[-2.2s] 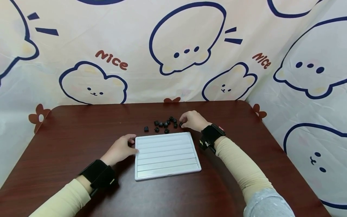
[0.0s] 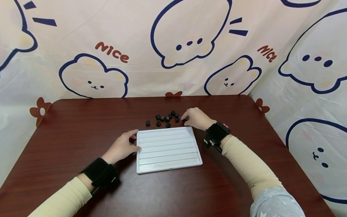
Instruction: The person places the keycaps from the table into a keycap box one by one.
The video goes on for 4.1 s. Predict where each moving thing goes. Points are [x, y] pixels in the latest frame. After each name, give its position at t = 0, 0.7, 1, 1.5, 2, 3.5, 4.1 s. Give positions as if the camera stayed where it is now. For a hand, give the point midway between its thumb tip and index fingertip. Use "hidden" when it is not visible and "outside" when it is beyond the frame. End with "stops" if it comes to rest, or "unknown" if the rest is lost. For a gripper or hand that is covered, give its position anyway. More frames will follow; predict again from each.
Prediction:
black keycap: [184, 121] [177, 126] [171, 130] [162, 136] [158, 139] [142, 143] [141, 143]
right hand: [189, 123] [182, 128] [176, 132] [166, 138] [162, 141] [147, 145] [146, 146]

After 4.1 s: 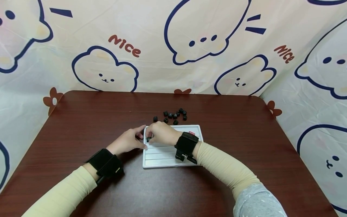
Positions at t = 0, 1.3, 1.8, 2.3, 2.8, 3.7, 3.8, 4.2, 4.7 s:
right hand: [154, 142] [154, 141] [155, 141] [163, 131] [179, 118] stops

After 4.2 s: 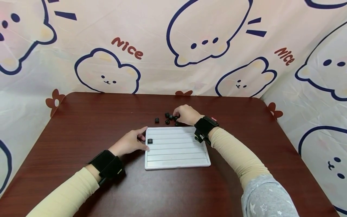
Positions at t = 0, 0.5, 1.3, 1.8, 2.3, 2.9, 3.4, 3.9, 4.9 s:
black keycap: [176, 118] [176, 118] [177, 118] [179, 118] [178, 120] [176, 123] [174, 126] [172, 129] [164, 132]
right hand: [181, 119] [181, 119] [182, 119] [183, 120] [182, 121] [181, 125] [179, 128] [177, 131] [169, 134]

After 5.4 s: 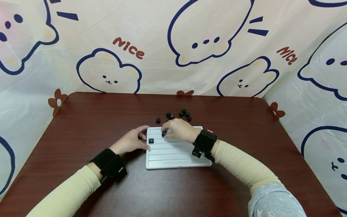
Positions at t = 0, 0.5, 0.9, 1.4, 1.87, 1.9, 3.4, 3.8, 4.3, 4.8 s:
black keycap: [164, 134] [161, 135] [159, 138] [157, 139] stops
right hand: [169, 136] [167, 137] [164, 140] [162, 142] [161, 142] [161, 142] [166, 137] [173, 127] [183, 122] [185, 123]

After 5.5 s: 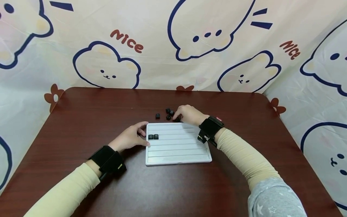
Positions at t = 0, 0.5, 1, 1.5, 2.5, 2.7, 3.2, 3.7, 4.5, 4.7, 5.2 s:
black keycap: [178, 119] [177, 120] [178, 119] [179, 119] [179, 122] [177, 125] [174, 129] [173, 130] [170, 133] [168, 133] [163, 134]
right hand: [183, 119] [184, 119] [184, 120] [183, 119] [184, 124] [182, 127] [179, 131] [178, 132] [175, 135] [173, 136] [167, 137]

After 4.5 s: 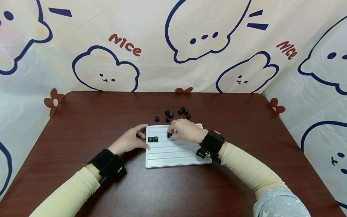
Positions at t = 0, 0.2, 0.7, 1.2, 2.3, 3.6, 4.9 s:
black keycap: [169, 135] [167, 135] [162, 136] [161, 138] stops
right hand: [174, 137] [172, 138] [167, 139] [166, 140] [167, 140] [168, 140] [180, 118]

